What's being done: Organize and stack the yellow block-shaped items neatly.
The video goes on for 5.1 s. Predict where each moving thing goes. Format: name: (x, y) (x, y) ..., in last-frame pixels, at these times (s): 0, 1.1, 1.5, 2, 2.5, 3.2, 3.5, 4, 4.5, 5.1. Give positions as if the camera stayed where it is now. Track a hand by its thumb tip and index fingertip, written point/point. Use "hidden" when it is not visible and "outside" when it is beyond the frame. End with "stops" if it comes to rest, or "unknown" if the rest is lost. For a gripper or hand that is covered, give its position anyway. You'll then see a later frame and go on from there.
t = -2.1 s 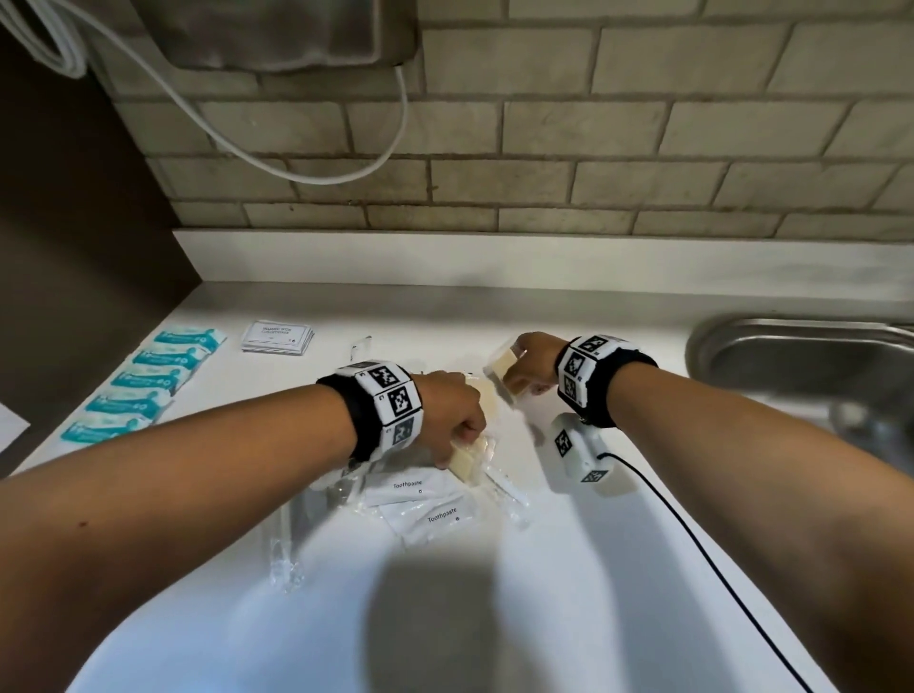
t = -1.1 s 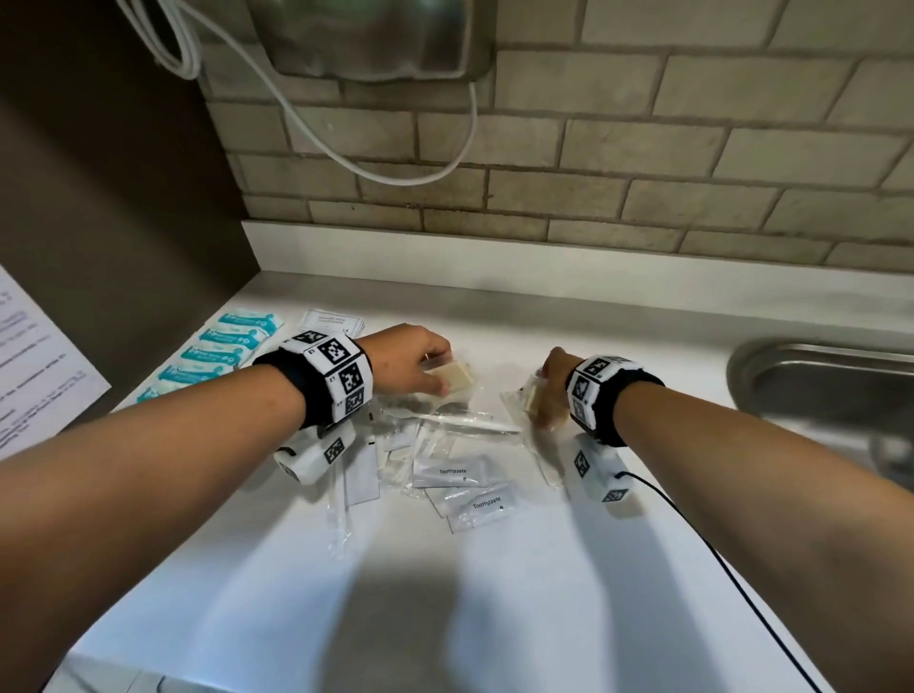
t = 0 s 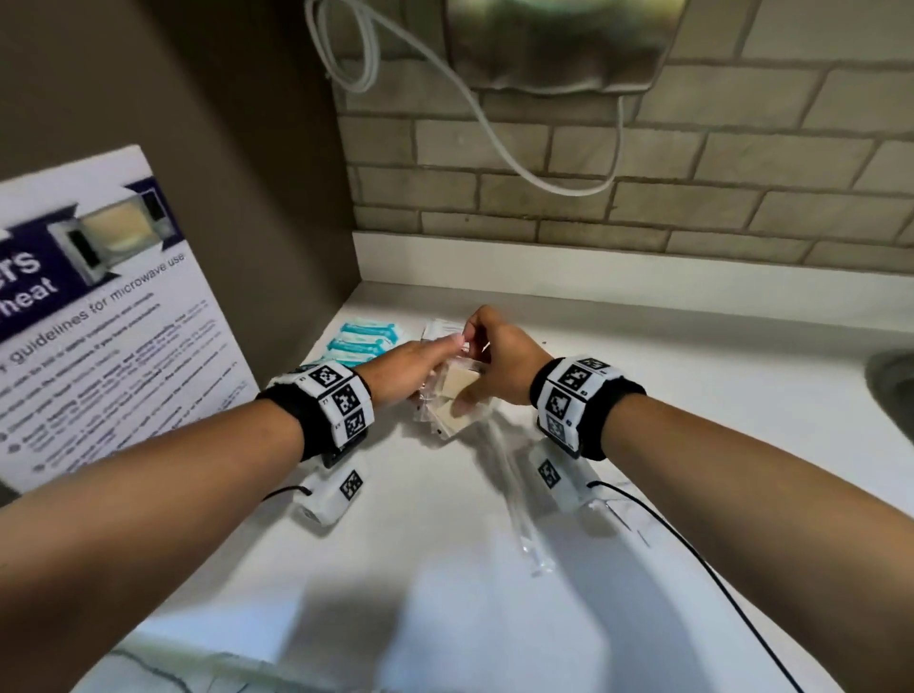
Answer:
stack of wrapped yellow blocks: (456, 393) (472, 391) (470, 409) (479, 435) (466, 427) (464, 425) (465, 424) (459, 427) stops
toothbrush in clear wrapper: (516, 493) (557, 454) hidden hidden hidden hidden hidden hidden hidden hidden
left hand: (466, 340)/(476, 367) (455, 377)/(473, 346) (461, 400)/(477, 373) (474, 450)/(473, 408) (455, 443)/(467, 412) (469, 450)/(469, 412) (452, 440)/(461, 412) (448, 442)/(458, 401) (450, 436)/(452, 419) (453, 443)/(454, 421)
right hand: (456, 412)/(469, 344) (524, 446)/(521, 395) (479, 434)/(477, 371) (493, 468)/(491, 413) (471, 452)/(478, 412) (464, 450)/(474, 414) (479, 447)/(478, 421) (469, 446)/(471, 418) (455, 427)/(456, 416) (459, 415)/(457, 418)

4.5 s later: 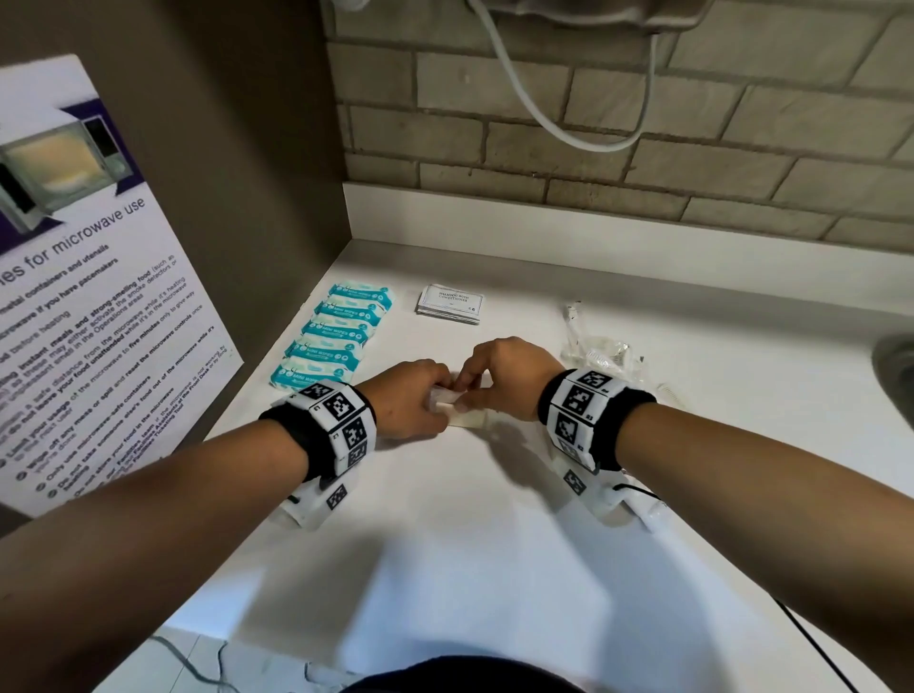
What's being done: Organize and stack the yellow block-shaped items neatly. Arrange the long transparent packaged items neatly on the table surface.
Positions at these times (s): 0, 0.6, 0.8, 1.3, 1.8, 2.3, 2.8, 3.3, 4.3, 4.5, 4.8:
stack of wrapped yellow blocks: (460, 409) (459, 411) (459, 403) (458, 406) (453, 405) (454, 392) (438, 330) stops
toothbrush in clear wrapper: hidden hidden hidden hidden hidden hidden hidden hidden (549, 411) (556, 416) (536, 370)
left hand: (448, 413)/(451, 395) (451, 420)/(452, 396) (448, 418)/(453, 399) (443, 426)/(452, 396) (450, 431)/(448, 395) (439, 405)/(446, 352) (425, 329)/(402, 297) (419, 329)/(403, 305) (522, 341)/(498, 337) (571, 384)/(530, 394) (547, 347)/(530, 367)
right hand: (454, 404)/(455, 392) (459, 391)/(456, 395) (459, 429)/(459, 376) (471, 429)/(473, 403) (458, 433)/(465, 395) (469, 404)/(470, 380) (448, 341)/(467, 321) (441, 336)/(471, 322) (563, 350)/(589, 342) (620, 394)/(637, 367) (636, 380)/(648, 389)

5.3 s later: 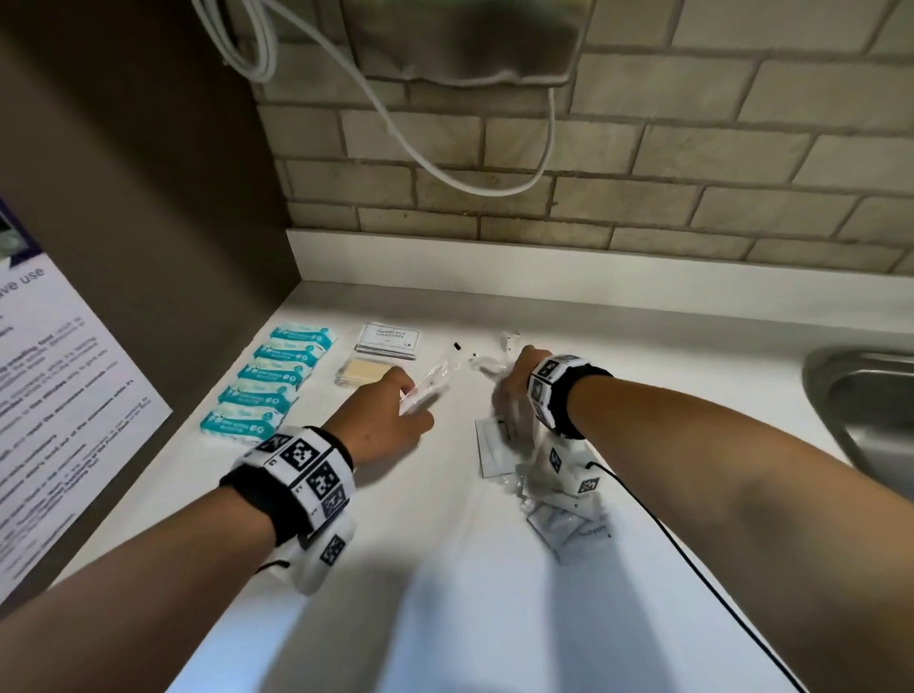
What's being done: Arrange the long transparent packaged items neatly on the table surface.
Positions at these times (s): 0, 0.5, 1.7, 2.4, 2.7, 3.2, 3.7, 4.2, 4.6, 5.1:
toothbrush in clear wrapper: (426, 389) (572, 393) (530, 359) (435, 382) (385, 379) (455, 406) (503, 402) (494, 399) (483, 394) (438, 399)
toothbrush in clear wrapper: hidden hidden hidden hidden hidden hidden hidden hidden (516, 411) (491, 375)
toothbrush in clear wrapper: hidden hidden (798, 345) (509, 399) (431, 402) (489, 453) (536, 447) (548, 400) (541, 370) (541, 370)
white toothpaste sachet: (571, 529) (571, 529) (571, 529) (571, 529) (571, 537) (574, 534) (613, 550) stops
left hand: (433, 414)/(413, 396) (567, 419)/(557, 400) (576, 355)/(557, 325) (473, 396)/(471, 357) (425, 385)/(419, 356) (494, 420)/(483, 392) (541, 411)/(522, 386) (529, 406)/(516, 404) (536, 399)/(503, 396) (453, 392)/(445, 391)
right hand: (504, 391)/(522, 343) (617, 325)/(620, 328) (613, 324)/(601, 339) (471, 345)/(488, 359) (454, 422)/(467, 393) (533, 470)/(546, 428) (564, 426)/(576, 387) (563, 413)/(558, 396) (574, 392)/(571, 372) (489, 441)/(487, 402)

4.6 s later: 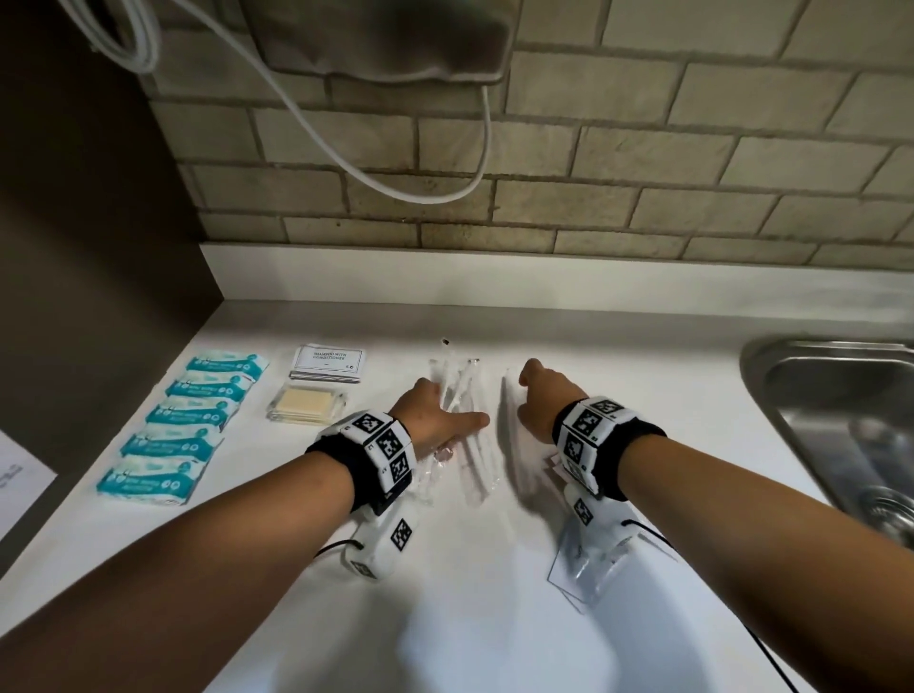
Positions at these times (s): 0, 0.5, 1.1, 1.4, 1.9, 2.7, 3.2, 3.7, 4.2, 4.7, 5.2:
toothbrush in clear wrapper: (436, 417) (383, 430) (371, 441) (370, 443) (365, 430) (375, 393) stops
toothbrush in clear wrapper: hidden (400, 433) (413, 446) (411, 444) (402, 432) (410, 386) stops
toothbrush in clear wrapper: (471, 433) (442, 396) (465, 387) (465, 387) (465, 387) (474, 431) (463, 429) (457, 435) (449, 430) (442, 396) (444, 382)
toothbrush in clear wrapper: hidden (470, 393) (470, 393) (470, 393) (470, 393) (514, 434) (492, 426) (482, 436) (472, 440) (492, 452) (482, 442)
toothbrush in clear wrapper: (511, 432) (511, 432) (511, 432) (511, 432) (511, 432) (511, 432) (511, 432) (511, 432) (511, 432) (555, 437) (516, 429)
left hand: (492, 418)/(457, 415) (403, 418)/(394, 417) (397, 413)/(374, 392) (386, 462)/(389, 411) (386, 448)/(387, 402) (496, 425)/(472, 427) (473, 418)/(455, 409) (471, 445)/(465, 411) (457, 466)/(456, 421) (508, 476)/(495, 439) (494, 466)/(474, 442)
right hand: (531, 406)/(526, 384) (445, 468)/(440, 423) (422, 457)/(412, 402) (410, 495)/(411, 417) (397, 477)/(404, 401) (497, 420)/(523, 434) (506, 420)/(517, 392) (497, 430)/(490, 398) (487, 460)/(473, 432) (543, 442)/(557, 424) (520, 430)/(524, 429)

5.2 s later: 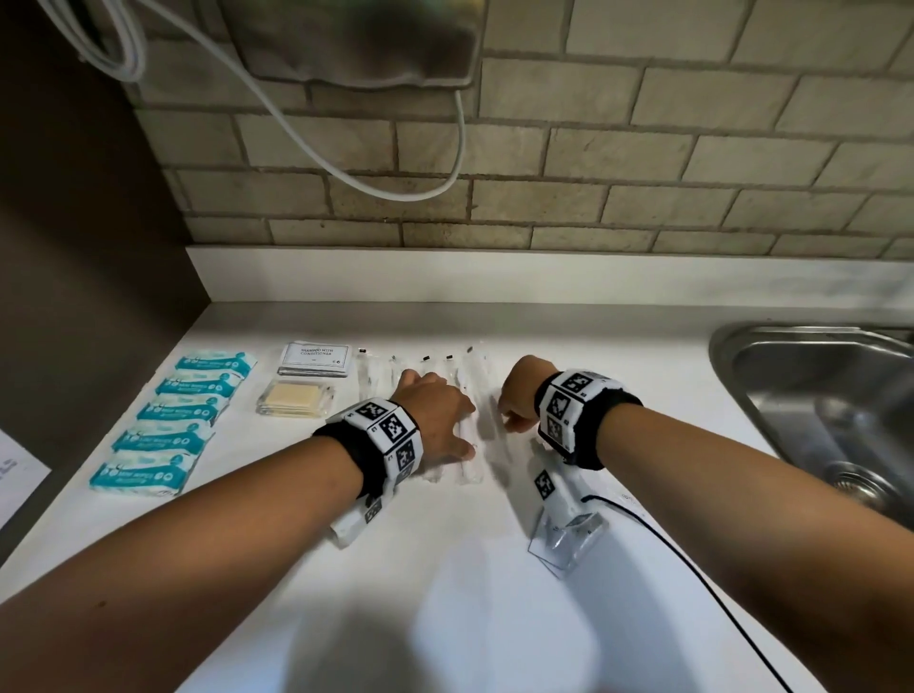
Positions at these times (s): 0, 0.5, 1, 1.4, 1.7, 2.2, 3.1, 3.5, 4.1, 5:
toothbrush in clear wrapper: (364, 379) (364, 379) (364, 379) (364, 379) (364, 379) (356, 409) (361, 416) (372, 413) (389, 409) (389, 409)
toothbrush in clear wrapper: (396, 372) (396, 372) (396, 372) (396, 372) (396, 372) (396, 372) (398, 408) (407, 414) stops
toothbrush in clear wrapper: (427, 372) (427, 372) (427, 372) (427, 372) (427, 372) (429, 417) (439, 399) stops
toothbrush in clear wrapper: (460, 417) (465, 419) (469, 421) (463, 399) (464, 399) (469, 392) stops
toothbrush in clear wrapper: (490, 403) (490, 391) (502, 389) (500, 378) (516, 384) stops
comb in clear wrapper: (615, 430) (615, 430) (615, 430) (615, 430) (615, 430) (615, 430) (615, 430) hidden hidden (621, 449)
comb in clear wrapper: hidden hidden hidden hidden hidden hidden (581, 417) (584, 414) (589, 410) (617, 459)
left hand: (476, 449)/(457, 428) (472, 455)/(459, 416) (479, 457)/(468, 413) (435, 458)/(429, 403) (438, 461)/(432, 414) (403, 428)/(400, 389) (375, 456)/(369, 413) (438, 414)/(439, 382) (600, 469)/(564, 422) (578, 446)/(552, 432)
right hand: (500, 415)/(505, 414) (500, 452)/(497, 419) (504, 449)/(501, 426) (476, 445)/(470, 415) (472, 448)/(468, 417) (433, 425)/(426, 395) (410, 463)/(408, 441) (495, 412)/(498, 387) (575, 422)/(604, 424) (593, 457)/(610, 446)

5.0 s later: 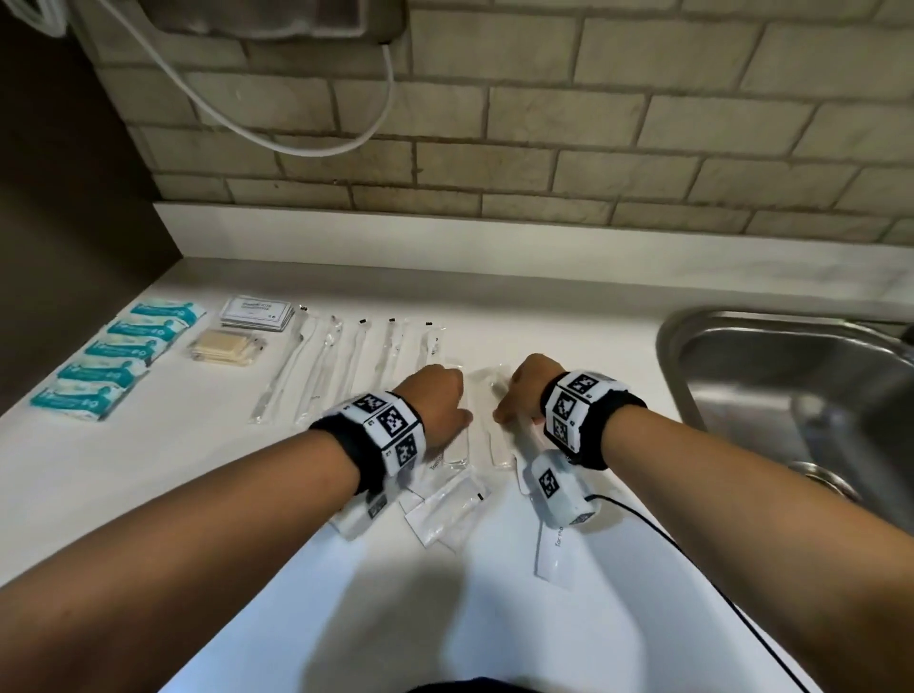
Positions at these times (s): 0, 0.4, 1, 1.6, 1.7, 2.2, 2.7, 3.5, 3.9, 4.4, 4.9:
comb in clear wrapper: (514, 417) (519, 419) (547, 381) (569, 388) (569, 388) (607, 388) (600, 419) (594, 383) (591, 367) stops
comb in clear wrapper: (490, 421) (490, 421) (519, 381) (540, 386) (540, 392) (565, 389) (564, 399) (531, 358) (547, 359) stops
comb in clear wrapper: (456, 421) (466, 410) (465, 406) (461, 355) (461, 355) (461, 355) (461, 355) (459, 382) stops
left hand: (472, 410)/(456, 396) (481, 388)/(478, 377) (504, 396)/(499, 368) (544, 417)/(534, 394) (542, 422)/(529, 399) (568, 434)/(569, 413) (559, 438)/(559, 416) (465, 405)/(444, 396) (467, 400)/(444, 386) (458, 394)/(436, 381) (461, 395)/(439, 381)
right hand: (488, 423)/(512, 415) (500, 418)/(534, 388) (520, 369)/(537, 344) (549, 373)/(579, 348) (546, 367)/(579, 347) (604, 357)/(619, 324) (593, 418)/(589, 413) (491, 399)/(489, 378) (485, 397)/(491, 374) stops

